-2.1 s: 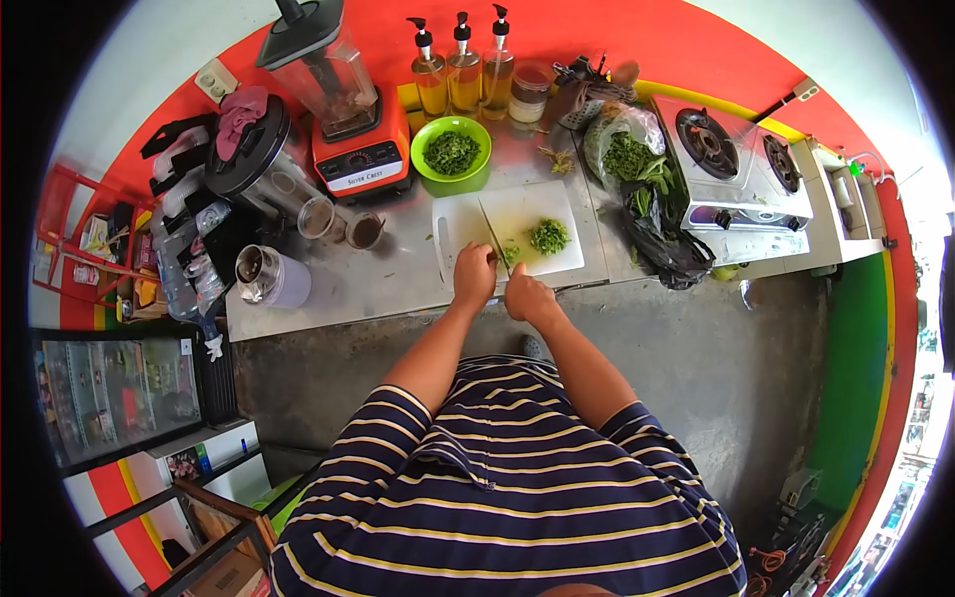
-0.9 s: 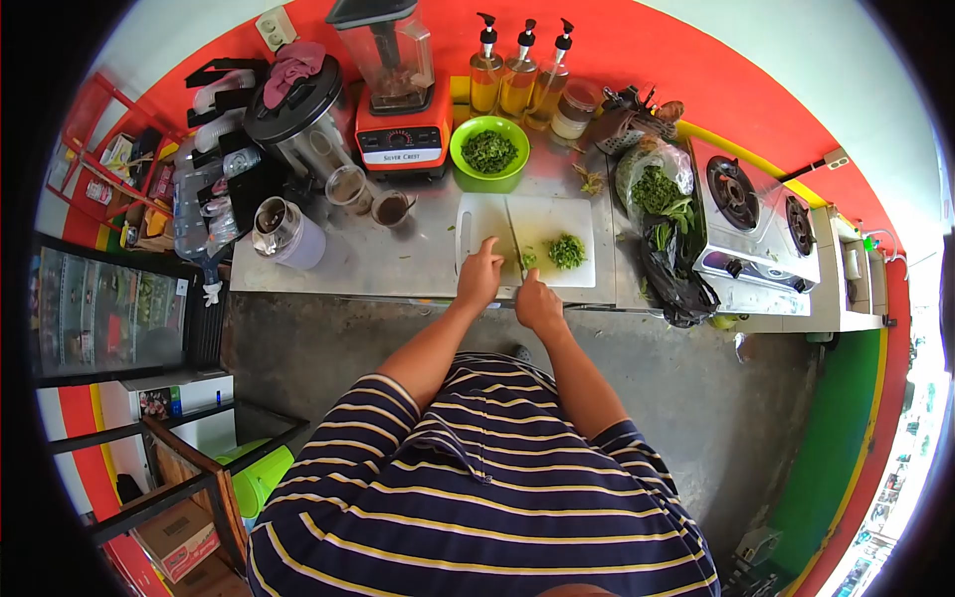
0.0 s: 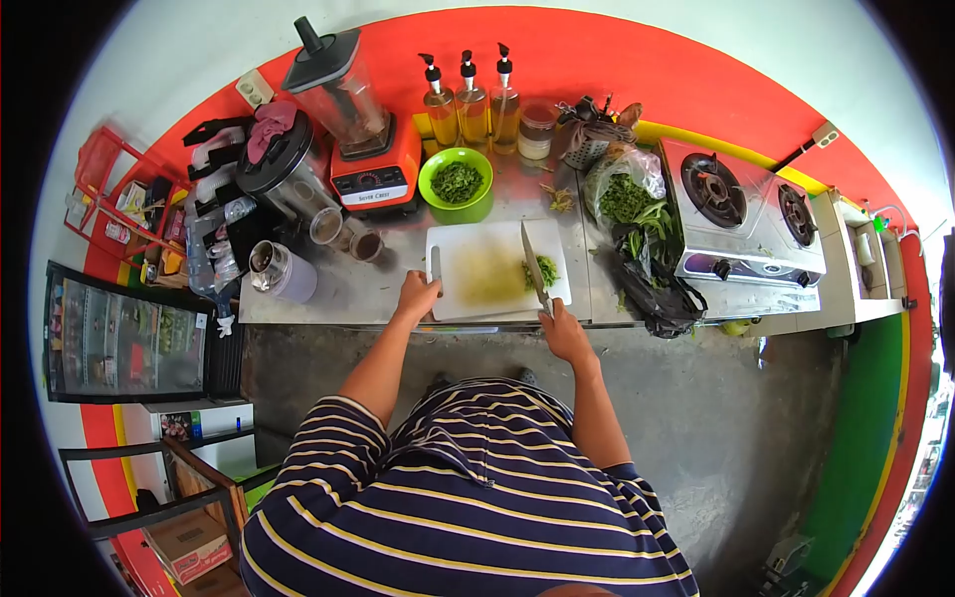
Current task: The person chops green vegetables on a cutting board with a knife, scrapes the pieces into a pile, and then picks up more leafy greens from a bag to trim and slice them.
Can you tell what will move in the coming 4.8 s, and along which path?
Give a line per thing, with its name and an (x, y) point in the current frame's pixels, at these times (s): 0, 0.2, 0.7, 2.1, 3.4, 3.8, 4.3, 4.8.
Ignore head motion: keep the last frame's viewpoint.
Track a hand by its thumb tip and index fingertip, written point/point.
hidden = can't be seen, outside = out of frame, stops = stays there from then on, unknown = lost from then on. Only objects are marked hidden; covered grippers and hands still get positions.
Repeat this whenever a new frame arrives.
white plastic cutting board: (497, 269) (496, 273) (485, 260) (468, 231) (470, 234) (473, 232) (473, 242) (442, 327)
kitchen knife: (534, 270) (565, 262) (549, 195) (525, 185) (501, 175) (501, 163) (499, 161) (441, 248)
pile of chopped greens: (542, 272) (541, 275) (534, 235) (472, 186) hidden hidden hidden hidden
left hand: (435, 280)/(430, 277) (444, 303)/(455, 288) (448, 319)/(451, 282) (498, 277)/(483, 259) (493, 279)/(478, 260) (495, 281)/(480, 263) (488, 304)/(476, 281) (427, 388)/(433, 389)
right hand: (543, 312)/(554, 304) (566, 305)/(575, 292) (565, 244)/(568, 241) (553, 190)/(540, 182) (512, 179)/(502, 172) (513, 170)/(505, 161) (526, 172)/(519, 163) (482, 241)/(474, 232)

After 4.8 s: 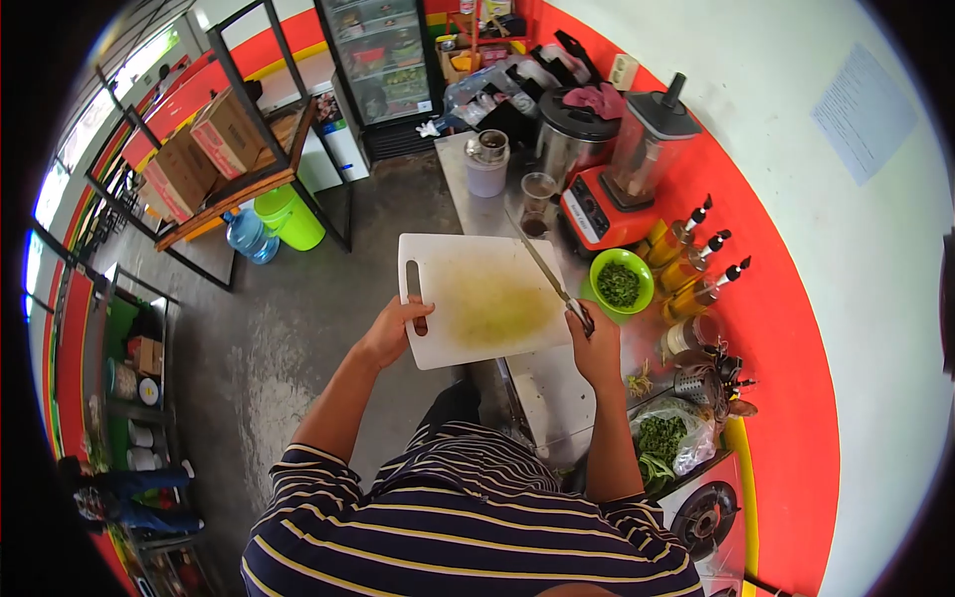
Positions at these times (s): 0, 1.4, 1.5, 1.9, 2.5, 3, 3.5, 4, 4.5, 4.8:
white plastic cutting board: (485, 298) (550, 363) (548, 364) (556, 360) stops
kitchen knife: (548, 273) (581, 358) (579, 365) (583, 375) (601, 407) stops
black plastic bag: (609, 476) (609, 476) (609, 476) (609, 476) (609, 476) (581, 518) (580, 522) (577, 522) (584, 517) (582, 515)
left hand: (431, 304)/(431, 309) (536, 306)/(528, 309) (537, 309)/(530, 310) (543, 305)/(542, 305) (583, 373)/(597, 376) (593, 504)/(601, 514) (578, 513)/(588, 522) (579, 513)/(588, 515) (583, 517)/(590, 518) (601, 526)/(606, 525)
right hand: (570, 312)/(576, 304) (551, 399)/(567, 402) (545, 401)/(562, 406) (543, 399)/(559, 408) (573, 494)/(592, 506) (548, 510)/(561, 521) (550, 517)/(567, 525) (554, 528)/(569, 540) (567, 534)/(581, 545) (571, 537)/(583, 550)

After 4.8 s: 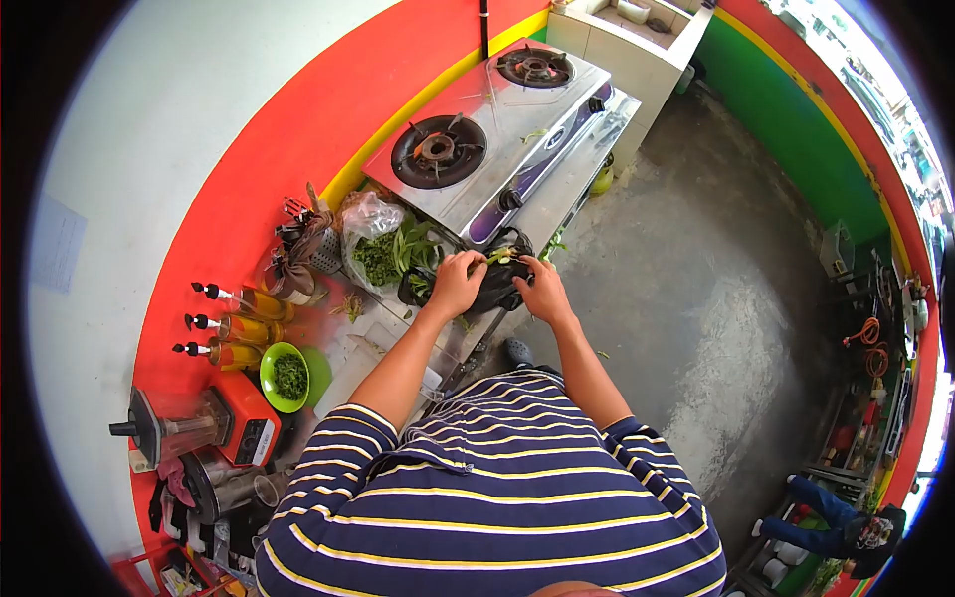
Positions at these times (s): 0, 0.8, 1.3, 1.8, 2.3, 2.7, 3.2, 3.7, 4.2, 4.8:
kitchen knife: (373, 348) (373, 348) (373, 348) (373, 348) (387, 389) (285, 454) (288, 478) (296, 459) (290, 409) (317, 321)
black plastic bag: (494, 276) (472, 284) (496, 267) stops
leafy green stalk: (494, 258) (418, 211) (318, 289) (293, 418) (300, 443) (311, 439) (328, 449) (336, 441) (336, 447) (331, 432)
left hand: (484, 262)/(482, 257) (381, 192)/(385, 189) (275, 287)/(278, 278) (264, 413)/(265, 403) (283, 435)/(288, 422) (305, 443)/(310, 432) (322, 453)/(326, 440) (330, 442)/(325, 426) (330, 391)/(331, 385) (323, 380)/(317, 370)
right hand: (515, 277)/(523, 254) (498, 284)/(504, 256) (428, 294)/(425, 264) (398, 375)/(391, 353) (411, 381)/(409, 360) (329, 432)/(321, 414) (332, 458)/(317, 432) (335, 437)/(329, 427) (329, 387)/(323, 370) (337, 314)/(341, 315)

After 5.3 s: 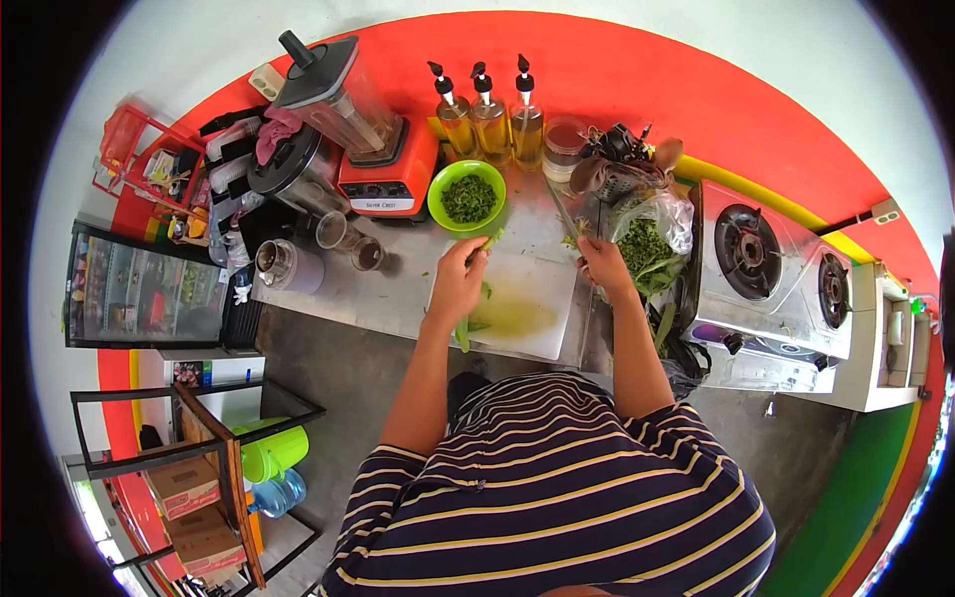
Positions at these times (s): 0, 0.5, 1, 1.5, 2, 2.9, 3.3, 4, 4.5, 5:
kitchen knife: (569, 224) (544, 240) (523, 313) (515, 313) (503, 300) (415, 281) (417, 272) (472, 307) (496, 291) (480, 277)
leafy green stalk: (476, 284) (471, 269) (492, 294) (499, 287) (496, 282) (445, 281) (421, 284) (403, 296) (415, 294) (451, 292)
left hand: (484, 249)/(486, 237) (447, 236)/(450, 229) (450, 299)/(453, 297) (474, 319)/(475, 308) (474, 303)/(479, 294) (434, 301)/(444, 289) (413, 297)/(420, 283) (397, 309)/(405, 298) (408, 297)/(418, 297) (440, 311)/(454, 301)
right hand: (579, 235)/(575, 236) (540, 273)/(538, 276) (522, 345)/(536, 334) (505, 348)/(508, 345) (490, 337)/(497, 321) (427, 325)/(430, 290) (422, 311)/(426, 281) (467, 311)/(463, 317) (486, 316)/(485, 309) (468, 310)/(475, 281)

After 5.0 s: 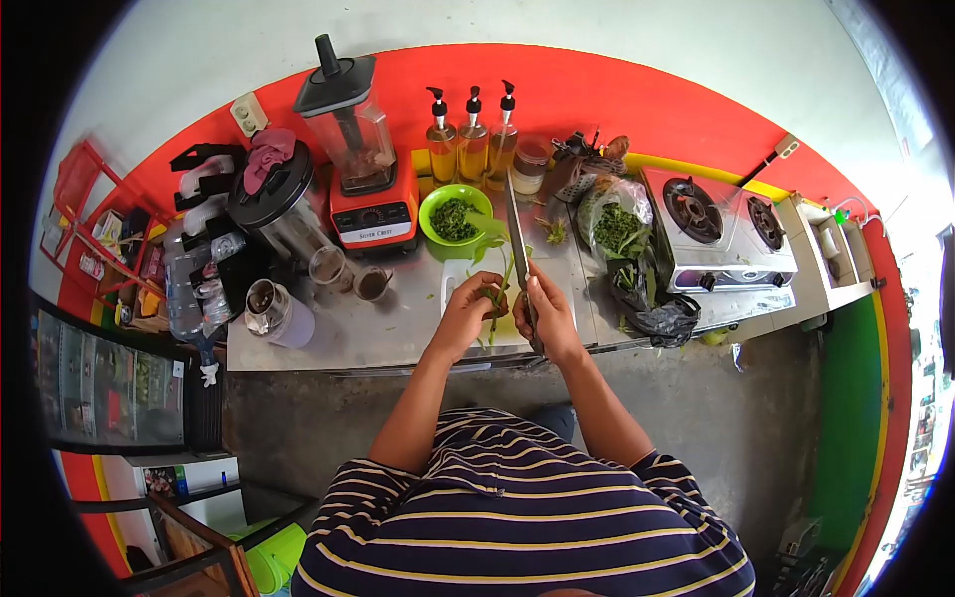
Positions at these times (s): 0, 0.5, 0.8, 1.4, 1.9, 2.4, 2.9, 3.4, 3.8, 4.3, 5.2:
kitchen knife: (519, 257) (502, 252) (497, 255) (523, 242) (481, 307) (535, 282) (492, 305) (464, 293) (464, 289) (522, 259) (496, 281)
leafy green stalk: (498, 273) (488, 269) (484, 261) (467, 271) (438, 288) (477, 296) (464, 285) (465, 283) (470, 285) (456, 300) (434, 280)
left hand: (492, 294)/(503, 281) (489, 280)/(495, 274) (491, 281)/(492, 274) (471, 285)/(473, 281) (433, 296)/(435, 284) (483, 294)/(486, 290) (484, 295)/(483, 282) (481, 300)/(484, 288) (486, 303)/(493, 292) (451, 310)/(453, 293) (438, 297)/(446, 300)
right hand: (529, 276)/(519, 257) (513, 275)/(499, 251) (509, 282)/(494, 255) (521, 263)/(515, 249) (485, 305)/(479, 313) (548, 302)/(531, 296) (523, 334)/(516, 303) (495, 321)/(492, 281) (495, 318)/(487, 286) (517, 274)/(521, 252) (515, 309)/(509, 289)

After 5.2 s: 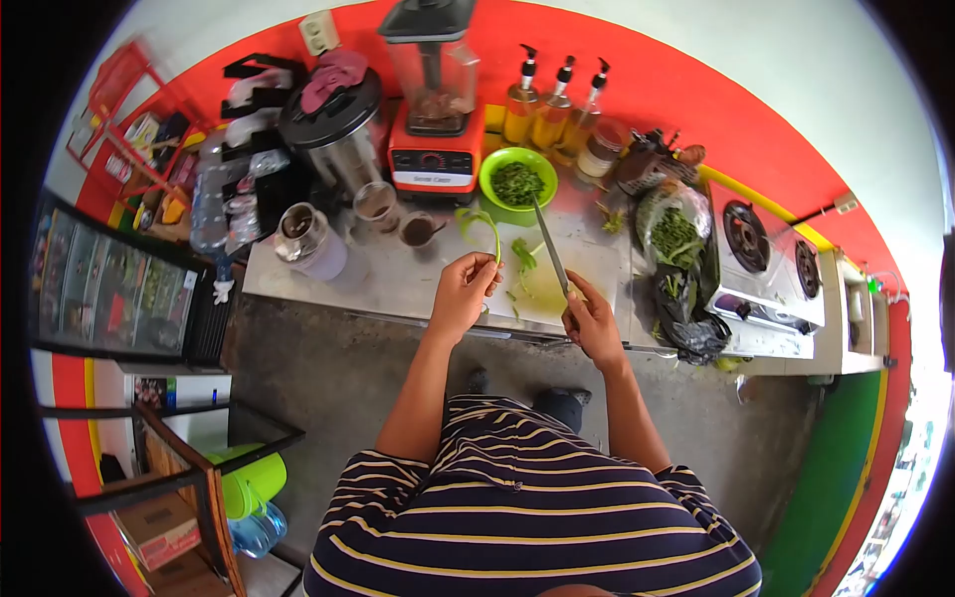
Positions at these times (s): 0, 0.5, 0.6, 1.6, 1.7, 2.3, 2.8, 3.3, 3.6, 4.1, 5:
kitchen knife: (555, 258) (574, 274) (569, 272) (556, 231) (543, 242) (549, 255) (607, 240) (576, 226) (588, 222) (525, 262) (579, 260)
leafy green stalk: (494, 242) (593, 258) (588, 255) (462, 242) (443, 248) (495, 233) (607, 245) (581, 250) (527, 263) (495, 259) (529, 277)
left hand: (494, 261)/(501, 265) (583, 295)/(584, 294) (578, 295)/(578, 292) (462, 277)/(469, 274) (446, 278)/(451, 272) (481, 258)/(484, 249) (584, 250)/(589, 245) (550, 253)/(556, 248) (526, 264)/(529, 258) (482, 265)/(483, 261) (513, 247)/(519, 247)
right hand: (569, 292)/(566, 269) (598, 316)/(611, 268) (596, 314)/(606, 267) (556, 247)/(553, 232) (546, 252)/(541, 242) (560, 280)/(556, 271) (616, 274)/(601, 247) (590, 264)/(577, 236) (590, 250)/(586, 227) (533, 275)/(529, 272) (576, 298)/(578, 283)

